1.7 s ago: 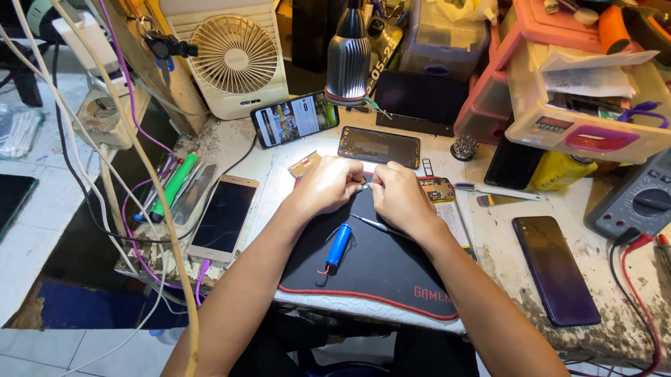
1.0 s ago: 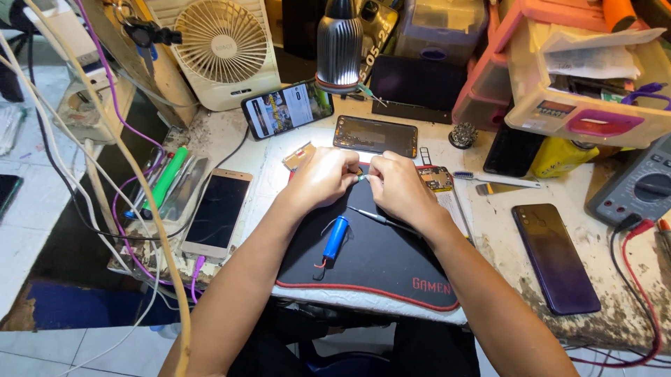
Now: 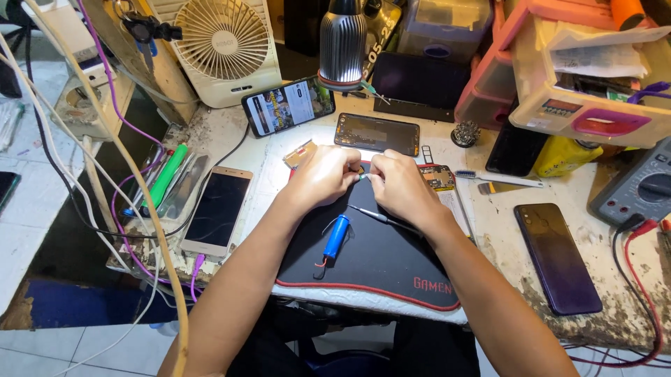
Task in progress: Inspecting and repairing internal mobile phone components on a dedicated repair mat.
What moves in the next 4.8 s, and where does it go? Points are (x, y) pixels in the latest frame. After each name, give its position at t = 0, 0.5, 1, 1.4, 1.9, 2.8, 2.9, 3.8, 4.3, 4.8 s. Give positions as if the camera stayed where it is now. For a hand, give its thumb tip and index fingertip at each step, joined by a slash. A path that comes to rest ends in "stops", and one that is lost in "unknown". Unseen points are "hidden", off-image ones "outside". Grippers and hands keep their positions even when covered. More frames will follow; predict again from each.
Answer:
small green circuit board: (363, 176) (363, 175) (362, 169) (348, 133) (348, 144) (345, 134) (343, 135) (354, 139) (357, 148) (358, 148)
metal tweezers: hidden hidden hidden hidden hidden hidden hidden (376, 146) (375, 156) (381, 161)
left hand: (356, 177)/(354, 175) (355, 175)/(356, 175) (356, 171)/(359, 168) (353, 137)/(351, 128) (350, 132)/(348, 126) (351, 137)/(349, 134) (346, 139)/(343, 137) (353, 144)/(360, 135) (350, 148)/(360, 146) (360, 155)/(365, 153)
right hand: (374, 176)/(381, 181) (373, 175)/(380, 180) (386, 160)/(385, 162) (358, 160)/(351, 132) (360, 165)/(355, 130) (382, 136)/(370, 135) (376, 143)/(366, 143) (383, 150)/(382, 136) (375, 158)/(370, 145) (371, 158)/(369, 148)

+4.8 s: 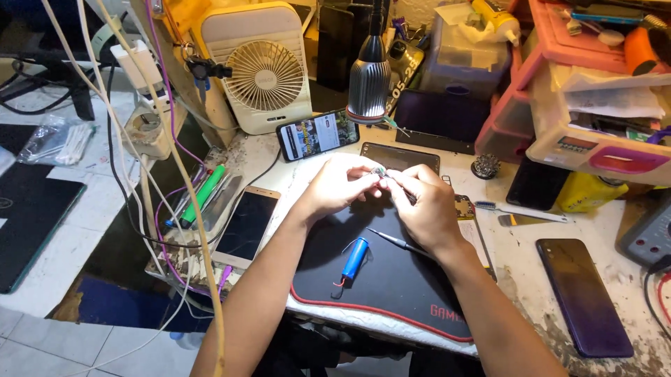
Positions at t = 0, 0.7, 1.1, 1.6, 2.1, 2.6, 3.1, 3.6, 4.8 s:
small green circuit board: (379, 173) (379, 173) (380, 174) (381, 174) (382, 175) (381, 175) (382, 175) (354, 157) (359, 166)
left hand: (380, 179)/(385, 178) (382, 179)/(387, 173) (382, 180)/(388, 174) (382, 180)/(389, 176) (380, 179)/(388, 177) (381, 178)/(389, 180) (381, 178)/(389, 177) (360, 149)/(367, 140) (365, 155)/(366, 145)

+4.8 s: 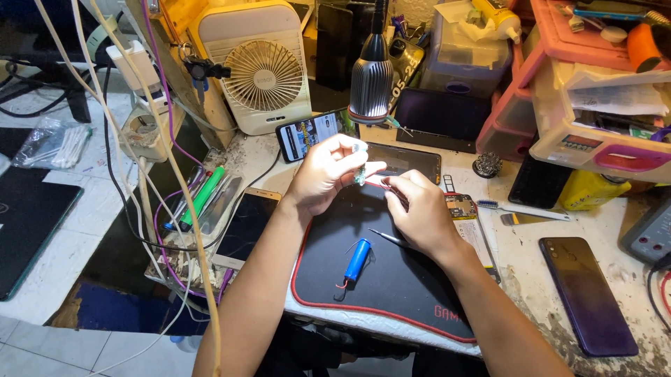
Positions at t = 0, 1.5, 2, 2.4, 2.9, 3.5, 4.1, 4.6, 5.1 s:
small green circuit board: (361, 168) (371, 179) (369, 176) (371, 197) stops
metal tweezers: (395, 192) (404, 188) (412, 189) hidden hidden hidden hidden hidden hidden
left hand: (367, 156)/(367, 145) (374, 165)/(384, 167) (368, 166)/(387, 161) (379, 187)/(380, 179) (380, 181)/(375, 178) (376, 182)/(370, 181) stops
right hand: (389, 193)/(384, 182) (395, 180)/(386, 182) (398, 176)/(391, 182) (393, 207)/(389, 208) (389, 203)/(386, 200) (384, 201)/(386, 203) stops

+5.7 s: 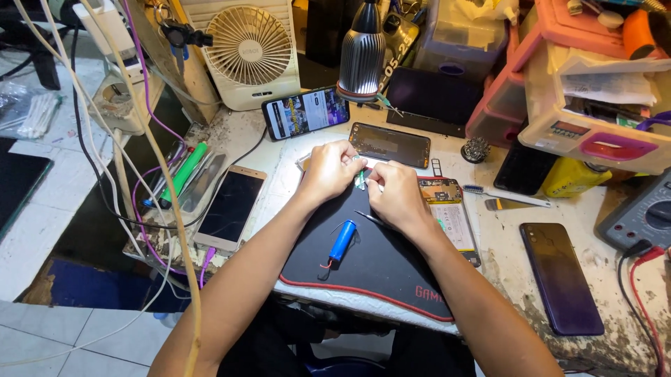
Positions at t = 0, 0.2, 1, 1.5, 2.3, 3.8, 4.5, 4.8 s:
small green circuit board: (362, 179) (361, 179) (360, 178) (361, 179) (348, 160) (373, 193) (365, 190) (365, 190)
silver precision screwdriver: (375, 220) (375, 220) (375, 220) (375, 220) (375, 220) (375, 220) (399, 237) (405, 222)
metal tweezers: hidden hidden hidden hidden (380, 181) (494, 246) stops
left hand: (360, 163)/(355, 160) (360, 163)/(355, 161) (358, 161)/(354, 160) (359, 163)/(354, 161) (352, 141)/(355, 147) (386, 185)/(384, 182) (352, 157)/(356, 165) (351, 166)/(356, 175)
right hand: (369, 182)/(374, 186) (368, 182)/(373, 187) (368, 181)/(373, 186) (370, 179)/(375, 185) (374, 180)/(374, 179) (481, 221)/(475, 223) (390, 211)/(393, 206) (402, 195)/(406, 195)

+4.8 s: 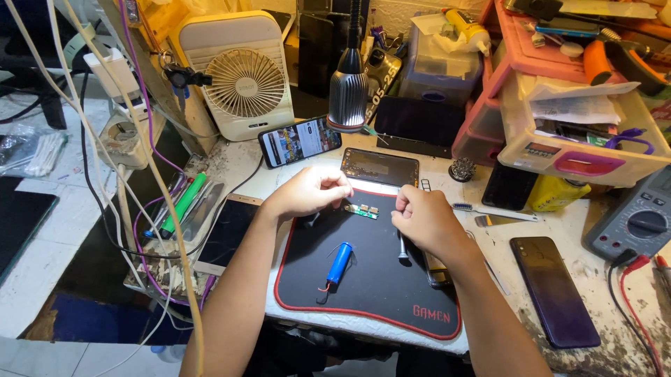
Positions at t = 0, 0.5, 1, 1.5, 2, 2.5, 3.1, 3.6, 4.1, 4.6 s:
small green circuit board: (362, 210) (362, 210) (362, 210) (366, 204) (367, 203) (364, 199) (378, 193) (385, 192) (402, 179) (397, 183)
blue cylindrical battery with wires: (339, 264) (339, 264) (364, 249) (371, 246) stops
left hand: (348, 189)/(352, 197) (340, 223)/(351, 226) (344, 191)/(345, 191) (360, 204)/(363, 192) (357, 204)/(358, 201) (361, 207)/(365, 201) (216, 313)/(236, 302) outside (244, 363)/outside (185, 313)/(181, 308)
right hand: (397, 215)/(402, 215) (357, 246)/(356, 244) (367, 251)/(371, 242) (379, 218)/(370, 225) (380, 210)/(375, 209) (377, 192)/(377, 190) (393, 180)/(393, 180) (402, 180)/(401, 177) (421, 167)/(418, 170) (415, 166)/(415, 170)

